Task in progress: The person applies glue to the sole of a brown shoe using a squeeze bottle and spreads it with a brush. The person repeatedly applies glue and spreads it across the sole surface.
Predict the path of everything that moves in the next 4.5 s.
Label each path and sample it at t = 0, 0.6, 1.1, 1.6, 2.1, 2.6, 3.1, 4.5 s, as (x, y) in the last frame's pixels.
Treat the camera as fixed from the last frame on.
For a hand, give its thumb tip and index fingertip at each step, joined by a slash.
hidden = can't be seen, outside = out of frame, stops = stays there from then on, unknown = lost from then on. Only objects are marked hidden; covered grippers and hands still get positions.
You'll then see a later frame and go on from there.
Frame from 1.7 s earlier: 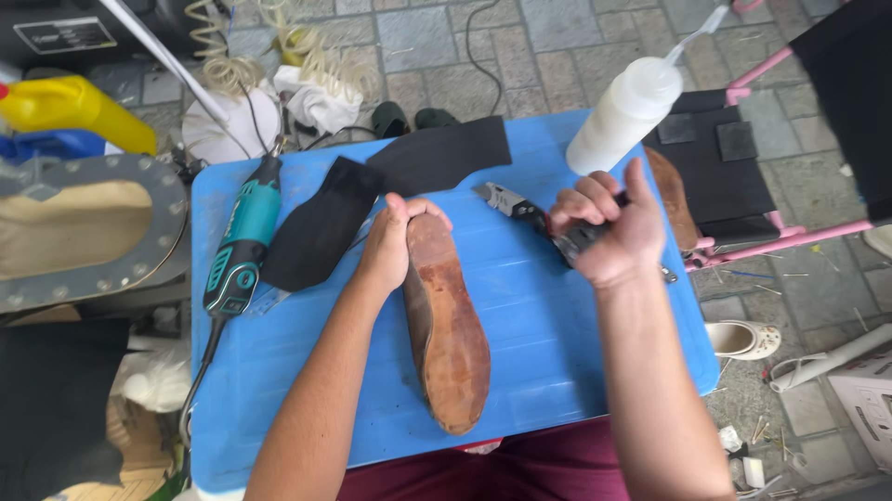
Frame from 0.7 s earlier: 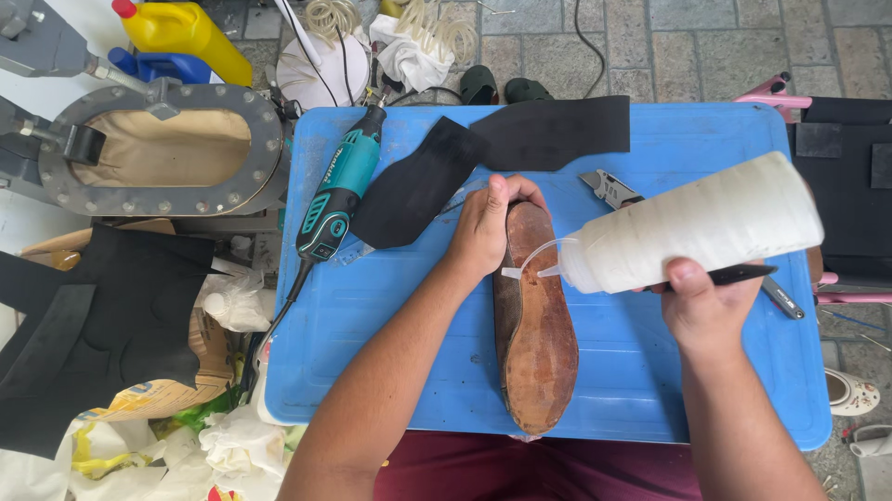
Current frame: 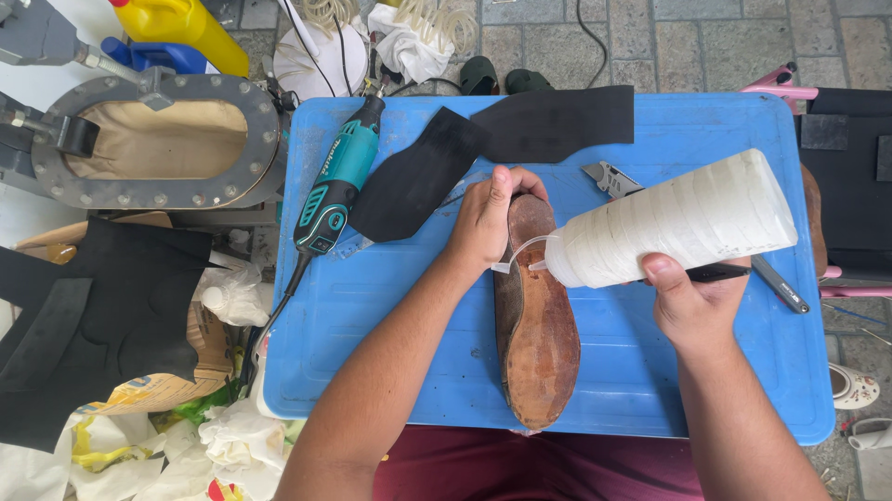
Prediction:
white squeeze glue bottle: (673, 221) (675, 229) (674, 243) (670, 257) (664, 280) (656, 302) (670, 324) (754, 116)
black glue brush: (702, 273) (705, 280) (706, 292) (705, 307) (699, 328) (694, 348) (707, 366) (648, 264)
right hand: (652, 261)/(664, 230) (654, 262)/(663, 232) (654, 276)/(671, 242) (653, 291)/(670, 244) (646, 312)/(658, 258) (638, 338)/(653, 275) (652, 364)/(668, 288) (716, 228)/(647, 244)

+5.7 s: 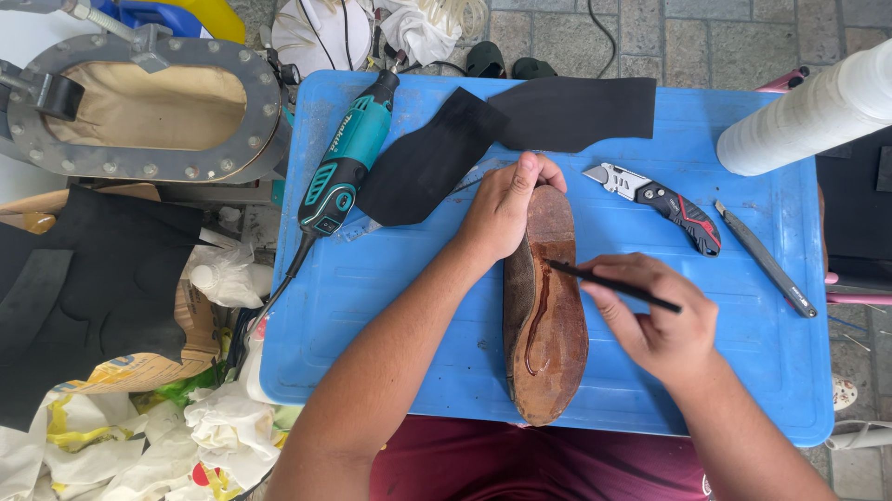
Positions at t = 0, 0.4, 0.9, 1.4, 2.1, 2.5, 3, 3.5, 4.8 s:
black glue brush: (613, 285) (631, 270) (607, 277) (614, 289) (618, 306) (626, 277) (626, 274) (630, 282) (621, 315)
right hand: (584, 286)/(609, 272) (606, 280)/(612, 265) (578, 279)/(599, 265) (586, 295)/(601, 279) (591, 309)/(606, 294) (595, 281)/(617, 268) (594, 277)/(611, 263) (597, 290)/(612, 273) (590, 319)/(609, 303)

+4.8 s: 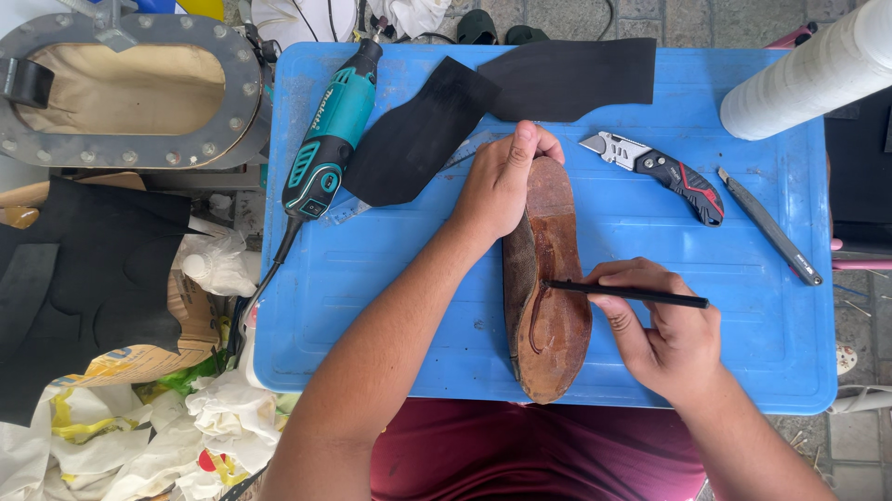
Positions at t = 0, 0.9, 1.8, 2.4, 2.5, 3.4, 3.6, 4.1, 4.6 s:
black glue brush: (627, 292) (624, 315) (653, 301) (667, 313) (657, 305) (667, 313) (658, 316) (679, 314) (659, 313)
brown shoe: (548, 280) (547, 280) (550, 280) (564, 272) stops
left hand: (523, 124)/(557, 164) (523, 127)/(557, 165) (525, 127)/(557, 167) (531, 125)/(556, 161) (533, 125)/(555, 163) (539, 123)/(553, 165) stops
right hand: (594, 298)/(614, 280) (596, 312)/(607, 298) (626, 307)/(633, 292) (631, 315)/(654, 297) (624, 309)/(649, 295) (633, 316)/(655, 302) (627, 318)/(650, 301) (647, 318)/(671, 301) (622, 316)/(648, 298)

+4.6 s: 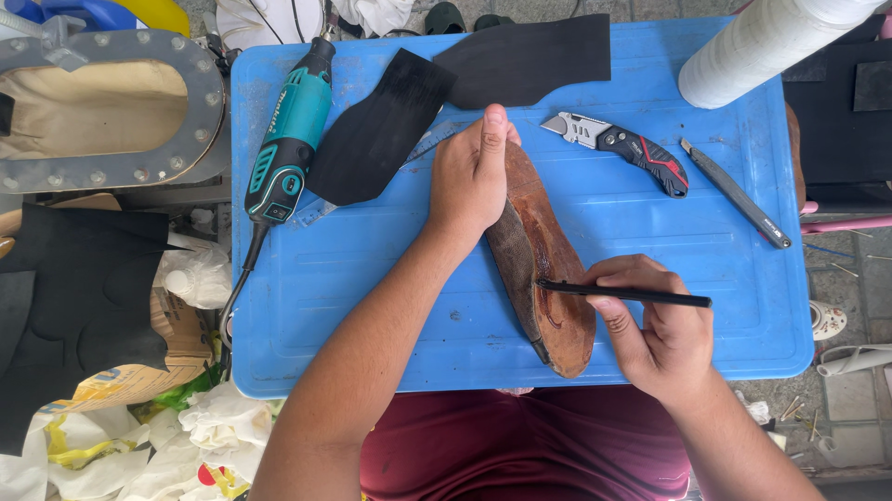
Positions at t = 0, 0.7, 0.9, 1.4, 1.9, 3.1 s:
black glue brush: (624, 292) (634, 310) (647, 299) (658, 291) (653, 326) (641, 344)
right hand: (590, 297)/(613, 278) (607, 312)/(615, 301) (618, 304)/(624, 294) (628, 293)/(638, 285) (630, 337)/(635, 319) (614, 347)/(628, 329)

